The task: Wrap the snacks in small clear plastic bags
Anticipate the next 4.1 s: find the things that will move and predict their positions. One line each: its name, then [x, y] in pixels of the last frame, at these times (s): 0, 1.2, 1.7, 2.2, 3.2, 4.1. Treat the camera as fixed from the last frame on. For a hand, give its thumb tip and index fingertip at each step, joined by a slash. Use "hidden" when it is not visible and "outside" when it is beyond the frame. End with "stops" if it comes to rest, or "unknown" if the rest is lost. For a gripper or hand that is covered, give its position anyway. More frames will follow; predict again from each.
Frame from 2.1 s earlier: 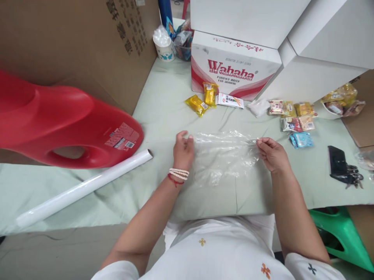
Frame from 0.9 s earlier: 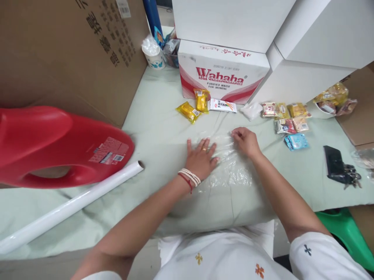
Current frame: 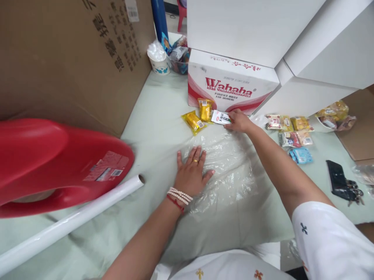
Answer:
clear plastic wrap sheet: [222, 171] [218, 172] [212, 155] [211, 154] [220, 165] [213, 169]
white snack packet: [224, 118] [220, 166] [220, 166] [220, 166] [225, 164] [213, 169]
left hand: [213, 169]/[207, 151] [204, 224]/[204, 204] [191, 162]/[189, 166] [194, 160]/[175, 139] [218, 171]/[228, 166] [200, 170]/[193, 164]
right hand: [226, 126]/[227, 117] [244, 205]/[238, 191] [240, 154]/[236, 155] [215, 139]/[211, 136] [244, 159]/[246, 151] [218, 174]/[214, 164]

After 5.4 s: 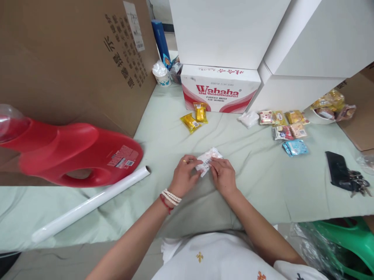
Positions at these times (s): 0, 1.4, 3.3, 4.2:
clear plastic wrap sheet: [208, 161] [225, 170] [266, 139] [266, 139]
white snack packet: [208, 161] [226, 170] [266, 139] [266, 139]
white and blue paper cup: [162, 77] [162, 77] [162, 86] [231, 163]
left hand: [201, 167]/[203, 163] [224, 165]/[226, 158] [163, 92]/[167, 92] [220, 178]/[231, 175]
right hand: [212, 165]/[207, 164] [229, 166]/[226, 162] [249, 166]/[247, 161] [230, 171]/[223, 164]

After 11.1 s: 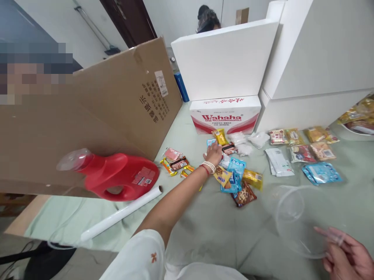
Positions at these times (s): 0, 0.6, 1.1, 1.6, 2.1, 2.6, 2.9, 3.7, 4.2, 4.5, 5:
clear plastic tub: [304, 221] outside outside outside stops
clear plastic wrap sheet: [245, 148] [245, 148] [245, 148] [245, 148] [257, 142] [241, 156] [224, 196] [229, 192] [223, 192] [219, 192] [228, 188]
orange-yellow snack bar: [167, 166] [187, 163] [202, 160] stops
brown chocolate bar: [179, 164] [197, 162] [212, 160] stops
yellow snack bars: [188, 171] [202, 179] [216, 187] stops
right hand: [325, 239]/[330, 229] outside [339, 183]/[344, 181] [264, 176]/[262, 173] [268, 133]/[267, 131] [256, 157]/[267, 163] [234, 195]/[242, 204] [243, 201]/[248, 204] [228, 201]/[226, 202] [218, 211]/[224, 198] [231, 194]/[235, 194]

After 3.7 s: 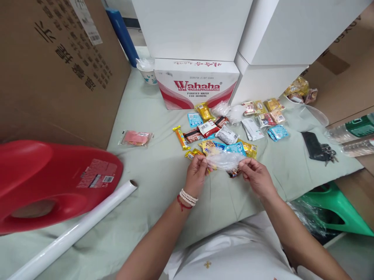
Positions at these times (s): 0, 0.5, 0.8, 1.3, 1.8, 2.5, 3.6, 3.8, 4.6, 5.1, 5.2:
clear plastic wrap sheet: [224, 160] [217, 162] [214, 163] [223, 157] [234, 159] [224, 184] [234, 183] [230, 186] [227, 202] [223, 198] [223, 203]
left hand: [208, 158]/[207, 162] [211, 160]/[207, 163] [204, 157]/[201, 160] [218, 167]/[215, 171] [212, 164]/[207, 177] [204, 168]/[194, 171] [196, 171]/[188, 177] [225, 187]/[219, 191] [214, 182]/[217, 187] [201, 181]/[204, 181] [199, 180]/[201, 181]
right hand: [239, 163]/[241, 166] [224, 169]/[221, 171] [216, 181]/[220, 167] [229, 160]/[229, 161] [250, 164]/[246, 165] [259, 202]/[261, 210] [244, 173]/[239, 177] [236, 178]/[232, 179] [233, 189]/[229, 188] [244, 191]/[232, 177] [241, 195]/[232, 184]

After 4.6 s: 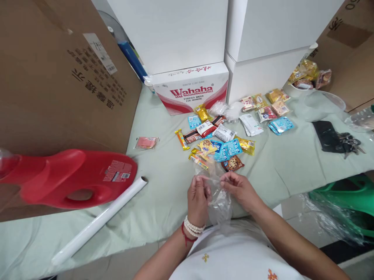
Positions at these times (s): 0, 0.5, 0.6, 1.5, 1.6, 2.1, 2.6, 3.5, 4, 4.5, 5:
clear plastic wrap sheet: [216, 194] [213, 191] [213, 195] [221, 192] [226, 193] [205, 173] [164, 181] [204, 181] [213, 187] [218, 185] [209, 187]
red and white snack packet: [206, 128] [206, 128] [206, 128] [206, 128] [206, 128] [206, 128] [206, 128] [206, 128] [206, 128] [206, 129] [213, 164]
left hand: [201, 176]/[209, 181] [190, 175]/[198, 176] [188, 174]/[196, 176] [196, 187]/[191, 176] [202, 194]/[205, 182] [194, 199]/[195, 187] [149, 179]/[153, 179] [176, 207]/[190, 189] [187, 195]/[185, 201] [191, 185]/[189, 189] [177, 186]/[178, 193]
right hand: [219, 183]/[220, 182] [228, 184]/[223, 172] [226, 188]/[224, 178] [234, 172]/[239, 168] [238, 172]/[241, 167] [193, 132]/[194, 132] [177, 179]/[176, 182] [237, 185]/[223, 176] [250, 197]/[241, 195] [213, 133]/[202, 120] [215, 175]/[208, 163]

